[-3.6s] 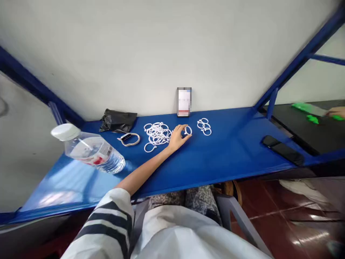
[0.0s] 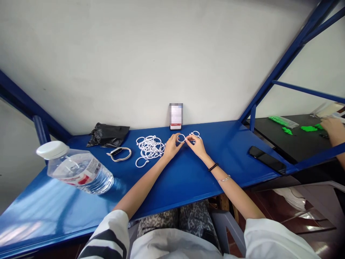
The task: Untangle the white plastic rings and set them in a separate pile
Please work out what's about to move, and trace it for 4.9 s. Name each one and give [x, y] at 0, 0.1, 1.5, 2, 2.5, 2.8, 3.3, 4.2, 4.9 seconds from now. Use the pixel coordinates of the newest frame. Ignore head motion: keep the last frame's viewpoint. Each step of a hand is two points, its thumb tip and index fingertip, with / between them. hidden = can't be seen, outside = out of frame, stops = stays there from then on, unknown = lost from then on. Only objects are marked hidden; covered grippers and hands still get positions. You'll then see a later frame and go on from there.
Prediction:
white plastic ring: [181, 138] [189, 133] hidden hidden hidden hidden hidden hidden hidden
white plastic ring: hidden hidden [182, 145] [184, 144] [182, 142] [179, 141] stops
left hand: [183, 142]/[181, 134] [182, 142]/[181, 135] [183, 146]/[183, 143] [186, 145]/[186, 142] [183, 141]/[183, 141] [181, 140]/[181, 139] [181, 138]/[181, 140] [182, 138]/[179, 136] [183, 139]/[180, 135]
right hand: [187, 139]/[186, 139] [192, 136]/[191, 136] [192, 149]/[187, 144] unknown

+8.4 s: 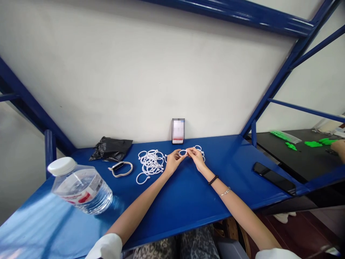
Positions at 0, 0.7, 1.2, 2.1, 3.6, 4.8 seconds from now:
left hand: [186, 155]/[182, 150] [186, 156]/[185, 149] [188, 156]/[184, 155] [188, 155]/[182, 157] [187, 155]/[183, 157] [186, 155]/[184, 152]

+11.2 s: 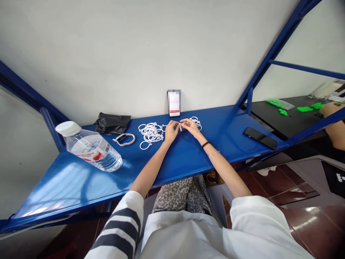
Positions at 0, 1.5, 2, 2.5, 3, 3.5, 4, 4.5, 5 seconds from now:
right hand: [180, 124]/[179, 122] [181, 123]/[180, 124] [182, 122]/[181, 125] [183, 123]/[184, 125] [183, 123]/[185, 128] [182, 125]/[185, 130] [182, 125]/[183, 129] [181, 123]/[180, 126] [181, 125]/[179, 122]

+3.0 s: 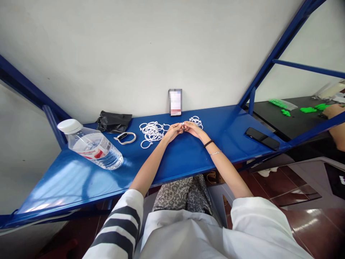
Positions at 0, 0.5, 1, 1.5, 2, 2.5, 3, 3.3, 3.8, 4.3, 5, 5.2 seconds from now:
left hand: [183, 123]/[183, 128] [183, 123]/[181, 129] [183, 123]/[181, 128] [180, 120]/[180, 119] [181, 123]/[181, 120] [180, 123]/[180, 119] [182, 125]/[182, 121] [180, 126]/[181, 124] stops
right hand: [184, 123]/[186, 127] [183, 124]/[186, 129] [183, 124]/[184, 129] [182, 123]/[181, 125] [182, 125]/[180, 121] [182, 127]/[179, 118] [183, 124]/[182, 118] [183, 125]/[181, 119] [182, 126]/[180, 119] [182, 127]/[183, 122] stops

